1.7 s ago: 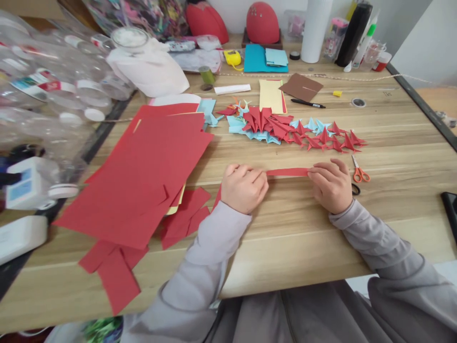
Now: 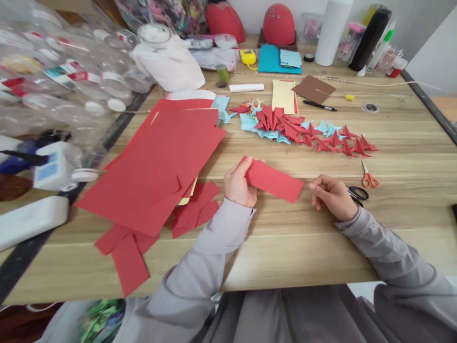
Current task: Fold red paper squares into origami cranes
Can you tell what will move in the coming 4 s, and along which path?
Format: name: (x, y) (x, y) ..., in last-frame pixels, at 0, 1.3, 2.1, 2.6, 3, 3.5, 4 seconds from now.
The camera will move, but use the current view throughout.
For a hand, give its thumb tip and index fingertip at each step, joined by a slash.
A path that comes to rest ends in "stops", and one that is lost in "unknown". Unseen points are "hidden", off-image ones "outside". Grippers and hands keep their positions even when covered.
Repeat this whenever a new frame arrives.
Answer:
red paper square: (273, 180) (294, 182) (302, 196) (295, 198) (299, 201) (300, 202) (307, 204)
left hand: (254, 156)/(257, 161) (297, 193)/(296, 183) (304, 196)/(301, 181) (297, 192)/(292, 179) (301, 188)/(296, 183) (285, 173)/(291, 183) (304, 191)/(299, 189)
right hand: (309, 186)/(312, 192) (320, 179)/(316, 186) (316, 185)/(314, 186) (317, 182)/(316, 183) (310, 187)/(312, 185) (315, 180)/(312, 182) (314, 184)/(308, 188)

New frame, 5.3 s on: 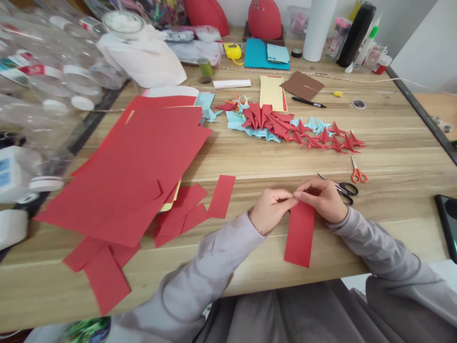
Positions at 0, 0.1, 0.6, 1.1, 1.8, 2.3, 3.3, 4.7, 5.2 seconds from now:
red paper square: (301, 229) (302, 229) (301, 218) (312, 195) (303, 199) (293, 193) (298, 199) stops
left hand: (303, 198)/(299, 208) (303, 199)/(300, 210) (301, 200)/(298, 214) (297, 202)/(298, 211) (310, 215)/(300, 200) (307, 204)/(289, 194) (284, 183)/(289, 178) (283, 181)/(287, 172) (283, 180)/(287, 172)
right hand: (295, 194)/(297, 194) (295, 195)/(298, 196) (302, 185)/(306, 190) (324, 163)/(327, 169) (311, 172)/(313, 178) (311, 178)/(304, 176) (304, 182)/(299, 171) (302, 188)/(291, 184) (301, 188)/(291, 185)

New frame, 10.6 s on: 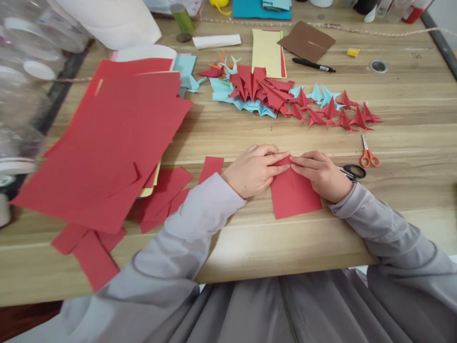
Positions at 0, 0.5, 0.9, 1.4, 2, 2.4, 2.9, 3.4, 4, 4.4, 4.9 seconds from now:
red paper square: (293, 187) (294, 186) (294, 187) (294, 187) (294, 187) (294, 186) (293, 187) (294, 186) (294, 187) (294, 186) (285, 182)
left hand: (276, 174)/(291, 168) (276, 174)/(291, 167) (276, 173)/(290, 168) (276, 174)/(290, 168) (276, 176)/(292, 173) (277, 173)/(292, 168) (276, 177)/(292, 173) (275, 175)/(290, 169) (277, 175)/(291, 174) (277, 172)/(293, 173) (272, 166)/(284, 163)
right hand: (303, 170)/(287, 168) (301, 173)/(287, 168) (300, 173)/(285, 167) (300, 173)/(285, 168) (302, 172)/(287, 170) (301, 172)/(286, 169) (302, 172)/(288, 169) (303, 172)/(288, 169) (296, 175)/(289, 169) (306, 186)/(305, 177) (294, 181)/(289, 169)

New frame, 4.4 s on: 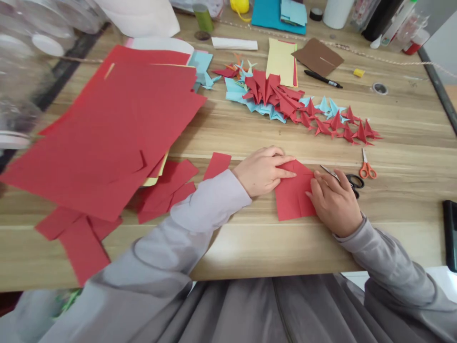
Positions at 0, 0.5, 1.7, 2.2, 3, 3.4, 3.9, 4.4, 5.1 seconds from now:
red paper square: (296, 190) (288, 185) stops
left hand: (281, 175)/(296, 177) (277, 169)/(288, 167) (299, 181)/(292, 155) (296, 180)/(293, 155) (282, 180)/(291, 167) (284, 184)/(290, 173) (284, 184)/(289, 173) (281, 183)/(285, 172) (282, 184)/(284, 173)
right hand: (308, 191)/(308, 182) (297, 185)/(292, 173) (302, 193)/(298, 175) (299, 179)/(297, 175) (293, 173)/(284, 167) (294, 173)/(284, 166) (294, 171)/(282, 157) (293, 172)/(281, 158) (293, 171)/(283, 153)

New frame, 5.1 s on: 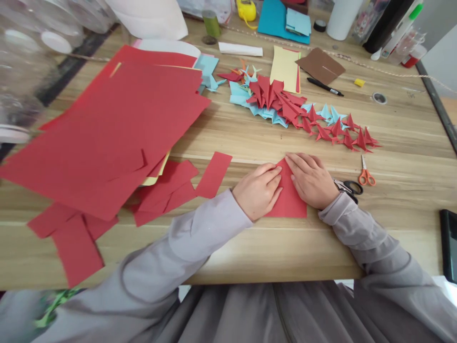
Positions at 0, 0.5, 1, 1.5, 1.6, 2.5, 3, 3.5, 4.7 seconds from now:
left hand: (282, 188)/(285, 177) (282, 188)/(285, 178) (282, 187)/(285, 180) (283, 187)/(285, 179) (283, 187)/(284, 179) (277, 191)/(283, 181) (276, 174)/(283, 164) (274, 180)/(282, 172) (278, 180)/(282, 172)

